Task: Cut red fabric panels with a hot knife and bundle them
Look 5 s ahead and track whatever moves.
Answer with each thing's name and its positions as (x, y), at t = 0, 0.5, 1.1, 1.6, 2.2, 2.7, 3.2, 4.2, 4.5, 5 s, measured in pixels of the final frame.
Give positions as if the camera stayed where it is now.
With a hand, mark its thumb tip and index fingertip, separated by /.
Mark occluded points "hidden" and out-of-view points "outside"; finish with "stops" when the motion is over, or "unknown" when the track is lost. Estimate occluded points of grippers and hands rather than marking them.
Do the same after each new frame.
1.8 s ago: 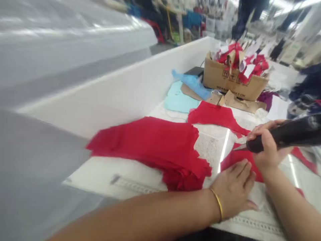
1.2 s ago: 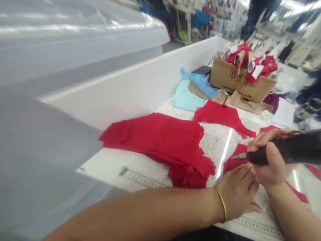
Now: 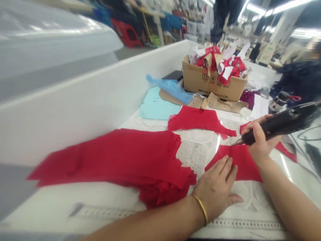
black electric hot knife: (278, 125) (283, 125) (281, 125) (288, 127) (288, 153) (278, 162) (293, 164) (313, 167) (315, 171) outside
left hand: (244, 203)/(236, 166) (247, 210)/(241, 171) (250, 210)/(243, 171) (250, 205)/(245, 170) (226, 160)/(237, 152) (230, 169)/(238, 159) (224, 168)/(240, 160) (227, 183)/(251, 175) (235, 185)/(257, 175) (249, 184)/(261, 174)
right hand: (254, 122)/(262, 119) (263, 122)/(274, 118) (262, 122)/(268, 122) (272, 121)/(280, 123) (266, 152)/(276, 139) (243, 167)/(255, 155) (270, 165)/(282, 151) (301, 162)/(314, 153) (301, 161)/(316, 154) outside

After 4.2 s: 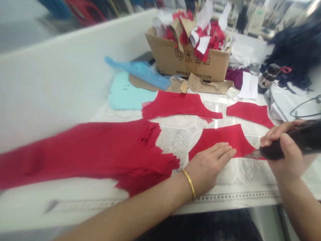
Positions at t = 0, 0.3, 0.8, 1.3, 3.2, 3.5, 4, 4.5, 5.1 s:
black electric hot knife: (298, 139) (304, 142) (320, 145) (316, 143) hidden hidden hidden outside outside
red fabric panel: (226, 139) (226, 139) (226, 139) (226, 139) (176, 117) (102, 149) (102, 140) stops
left hand: (212, 164)/(236, 153) (221, 165)/(243, 153) (236, 162)/(248, 152) (234, 161)/(248, 153) (116, 99)/(121, 88) (0, 132)/(37, 121) (74, 147)/(85, 152) (197, 125)/(201, 128) (224, 112)/(224, 116)
right hand: (278, 133)/(292, 122) (279, 133)/(296, 123) (301, 135)/(320, 125) (293, 134)/(306, 125) unknown

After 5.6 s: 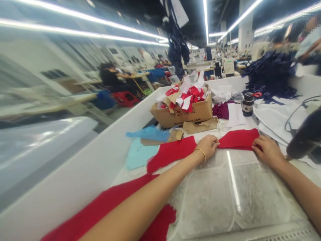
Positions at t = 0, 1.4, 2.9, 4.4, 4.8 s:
red fabric panel: (239, 139) (226, 191) (221, 194) (222, 196) (219, 196)
left hand: (218, 143)/(217, 145) (199, 181)/(204, 176) (205, 219)/(219, 209) (205, 172)/(211, 170) (211, 153)/(212, 154)
right hand: (253, 145)/(253, 148) (243, 166)/(242, 162) (249, 157)/(246, 158) (247, 159)/(245, 158) (246, 156)/(244, 157)

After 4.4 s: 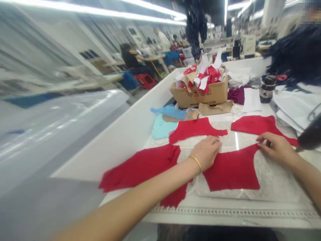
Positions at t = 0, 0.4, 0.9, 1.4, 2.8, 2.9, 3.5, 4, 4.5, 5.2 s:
black electric hot knife: (311, 135) (311, 135) (311, 135) (311, 135) (311, 135) (311, 135) (311, 135) (290, 117) (294, 108) (290, 107)
sheer red mesh panel: (193, 129) (193, 129) (193, 128) (193, 128) (212, 231) (226, 234) (232, 171) (227, 167) (222, 165) (222, 165)
left hand: (218, 149)/(223, 148) (224, 134)/(225, 135) (225, 133)/(222, 131) (223, 134)/(221, 131) (200, 223)/(198, 220) (210, 211)/(197, 215) (214, 162)/(208, 167) (244, 178)/(244, 158) (267, 179)/(259, 153) (268, 182)/(258, 154)
right hand: (259, 143)/(257, 143) (259, 140)/(257, 141) (243, 140)/(242, 140) (225, 134)/(221, 134) (287, 173)/(287, 176) (282, 168)/(283, 171) (262, 144)/(263, 146) (259, 141)/(270, 133) (268, 118)/(277, 111) (266, 116)/(278, 108)

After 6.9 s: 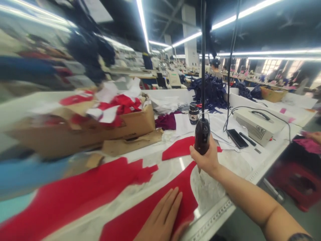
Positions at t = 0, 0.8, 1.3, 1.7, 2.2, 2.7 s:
black electric hot knife: (202, 136) (203, 173) (207, 171) (206, 172) (208, 170) (211, 166)
left hand: (184, 223)/(181, 196) (191, 232)/(184, 204) (198, 226)/(188, 199) (201, 228)/(189, 200) (208, 218)/(193, 191) (206, 218)/(193, 192)
right hand: (190, 146)/(197, 143) (185, 178)/(194, 169) (190, 175)/(198, 162) (190, 176)/(199, 165) (191, 175)/(199, 164) (194, 171)/(204, 162)

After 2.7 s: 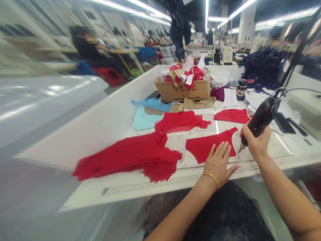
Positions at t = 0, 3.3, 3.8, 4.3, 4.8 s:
black electric hot knife: (261, 118) (250, 109) (256, 105) (259, 107) (259, 107)
sheer red mesh panel: (207, 146) (211, 147) (211, 147) (215, 146) (216, 147)
left hand: (238, 165)/(230, 146) (176, 158)/(192, 148) (181, 159)/(198, 152) (204, 154)/(217, 144) (202, 153)/(216, 143)
right hand: (241, 124)/(249, 122) (239, 105)/(247, 101) (241, 106)/(250, 101) (241, 118)/(245, 109) (242, 134)/(236, 126)

